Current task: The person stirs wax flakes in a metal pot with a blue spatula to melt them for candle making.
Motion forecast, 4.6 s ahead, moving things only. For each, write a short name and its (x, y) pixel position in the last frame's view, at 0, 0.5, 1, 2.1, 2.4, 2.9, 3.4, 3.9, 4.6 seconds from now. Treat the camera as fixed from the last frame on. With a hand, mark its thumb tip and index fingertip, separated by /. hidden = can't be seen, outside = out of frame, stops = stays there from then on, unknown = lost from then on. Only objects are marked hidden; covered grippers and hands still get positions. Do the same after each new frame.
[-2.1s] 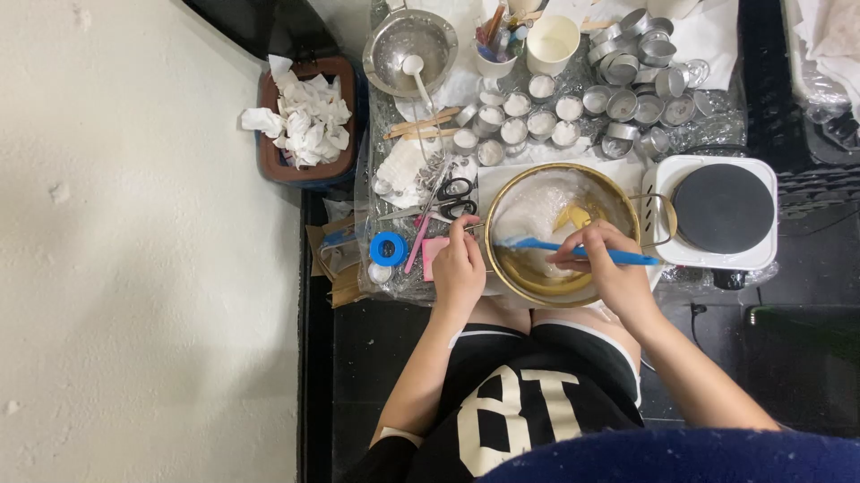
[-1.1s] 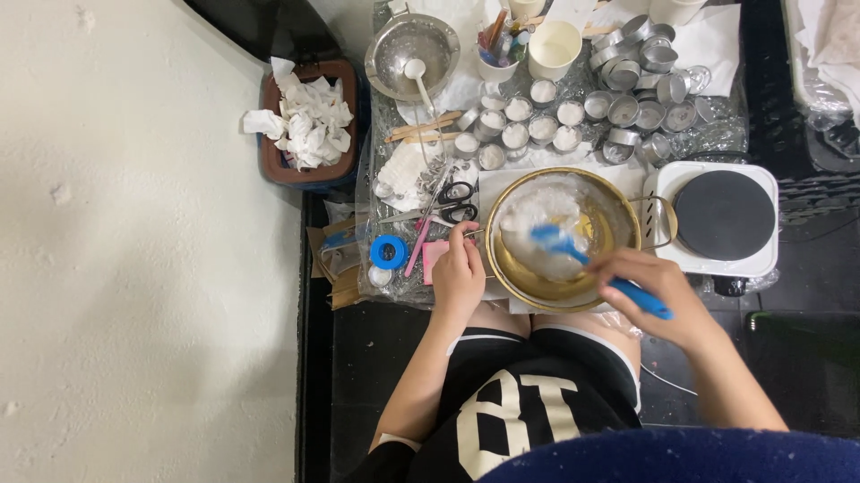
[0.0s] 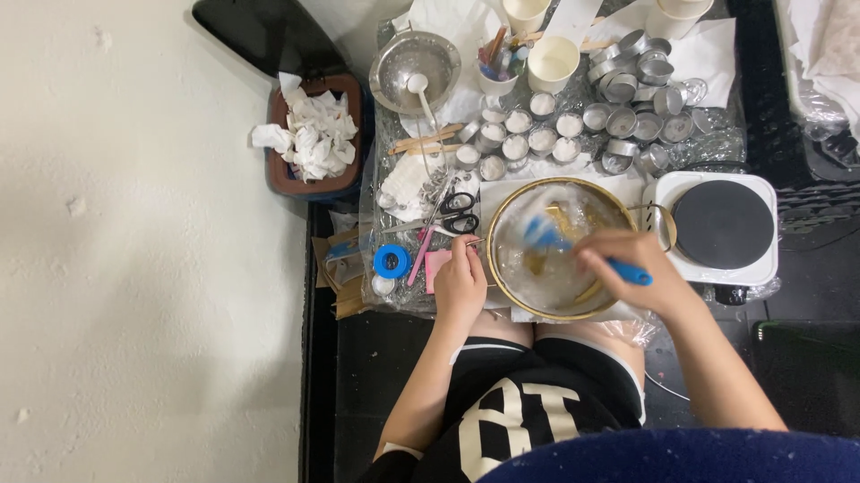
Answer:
blue silicone spatula: (589, 255) (602, 245) (618, 247) (623, 238) (612, 235) (624, 246) (603, 269) (593, 245) (627, 204)
right hand: (582, 254)/(587, 270) (602, 239)/(592, 246) (626, 220)/(616, 255) (624, 216)/(612, 240) (609, 226)/(603, 243) (629, 217)/(626, 257) (605, 253)/(611, 277) (588, 243)/(582, 248) (624, 193)/(624, 198)

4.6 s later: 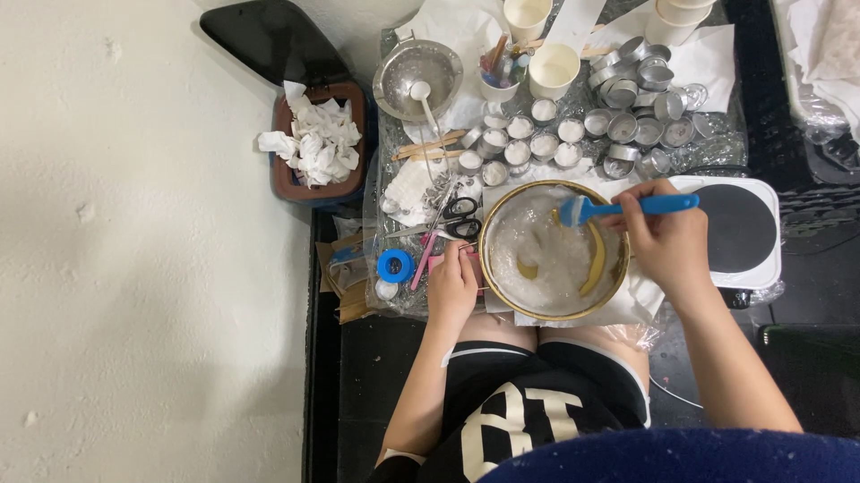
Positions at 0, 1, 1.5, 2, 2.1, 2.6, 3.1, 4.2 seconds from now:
blue silicone spatula: (628, 207) (534, 197) (522, 253) (602, 252) (583, 262) (619, 258) (605, 273) (630, 243)
right hand: (624, 196)/(624, 201) (528, 202)/(528, 197) (518, 263)/(515, 259) (593, 257)/(594, 256) (574, 271)/(579, 270) (613, 240)/(605, 259) (599, 261)/(597, 278) (614, 239)/(622, 241)

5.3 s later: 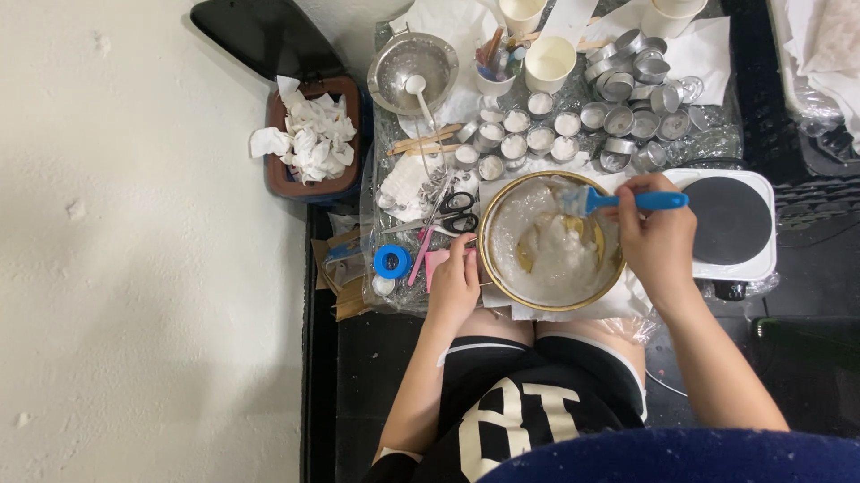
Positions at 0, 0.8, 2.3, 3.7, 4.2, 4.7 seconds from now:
blue silicone spatula: (623, 201) (636, 186) (527, 214) (557, 220) (570, 216) (532, 232)
left hand: (474, 253)/(472, 236) (490, 250)/(480, 225) (475, 240)/(479, 214) (477, 235)/(483, 212) stops
right hand: (621, 190)/(625, 189) (621, 182)/(635, 181) (516, 220)/(519, 216) (545, 218)/(553, 214) (560, 216)/(568, 205) (526, 232)/(521, 232)

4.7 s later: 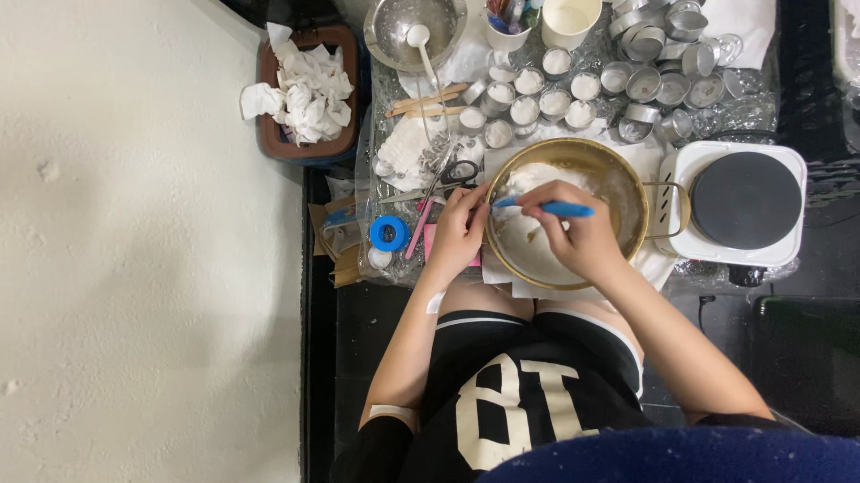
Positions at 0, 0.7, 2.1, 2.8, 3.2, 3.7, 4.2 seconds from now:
blue silicone spatula: (543, 205) (575, 230) (596, 221) (614, 200) (680, 201) (686, 253) (659, 238)
gold two-handled metal pot: (566, 213) (568, 210) (568, 222) (563, 222) (558, 225) (561, 233) (563, 234)
left hand: (487, 206)/(491, 183) (490, 202)/(491, 181) (494, 201)/(497, 181) (490, 213)/(486, 196) (490, 258)/(478, 257) (516, 255)/(520, 255) (564, 128)/(566, 123)
right hand: (536, 206)/(531, 205) (565, 232)/(564, 235) (579, 211)/(597, 246) (589, 199)/(586, 219) (685, 189)/(665, 205) (666, 245)/(686, 239) (637, 230)/(661, 229)

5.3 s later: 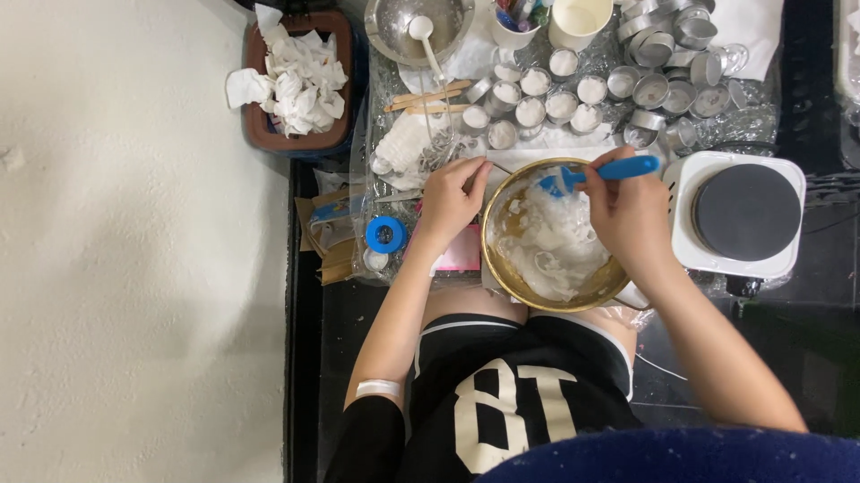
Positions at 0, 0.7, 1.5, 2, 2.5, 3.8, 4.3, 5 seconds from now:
blue silicone spatula: (598, 173) (612, 156) (542, 178) (539, 170) (511, 210) (542, 221) (535, 232) (591, 227)
right hand: (589, 170)/(599, 171) (596, 158)/(608, 153) (532, 188)/(534, 181) (527, 178)/(534, 169) (515, 214)/(507, 209) (533, 231)/(528, 222) (526, 242)/(523, 232) (578, 228)/(581, 222)

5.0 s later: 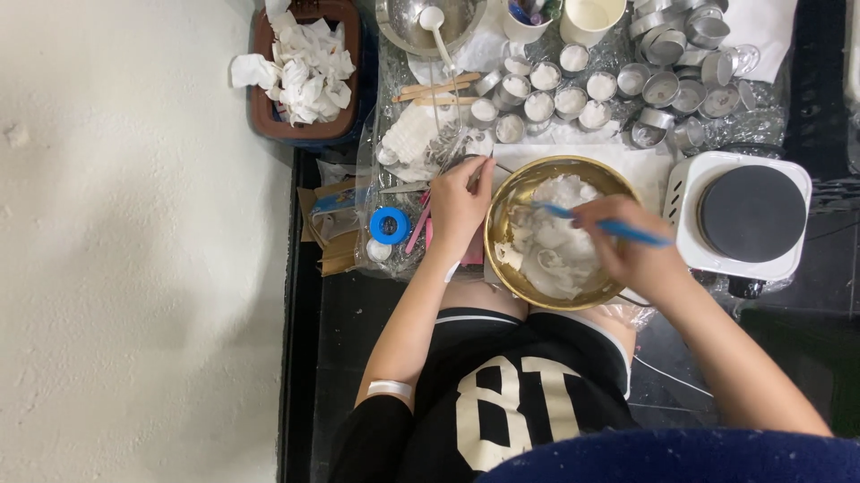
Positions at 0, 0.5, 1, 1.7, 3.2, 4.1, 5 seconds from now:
blue silicone spatula: (599, 224) (640, 168) (607, 206) (603, 170) (567, 241) (646, 269) (654, 250)
left hand: (493, 161)/(487, 159) (493, 169)/(488, 162) (493, 169)/(486, 163) (489, 179)/(485, 173) (475, 176)/(471, 175) (468, 185)/(470, 183) (462, 213)/(468, 213)
right hand: (586, 225)/(589, 219) (627, 164)/(638, 159) (593, 206)/(599, 196) (591, 167)/(601, 162) (561, 244)/(563, 242) (633, 265)/(623, 269) (647, 248)/(647, 245)

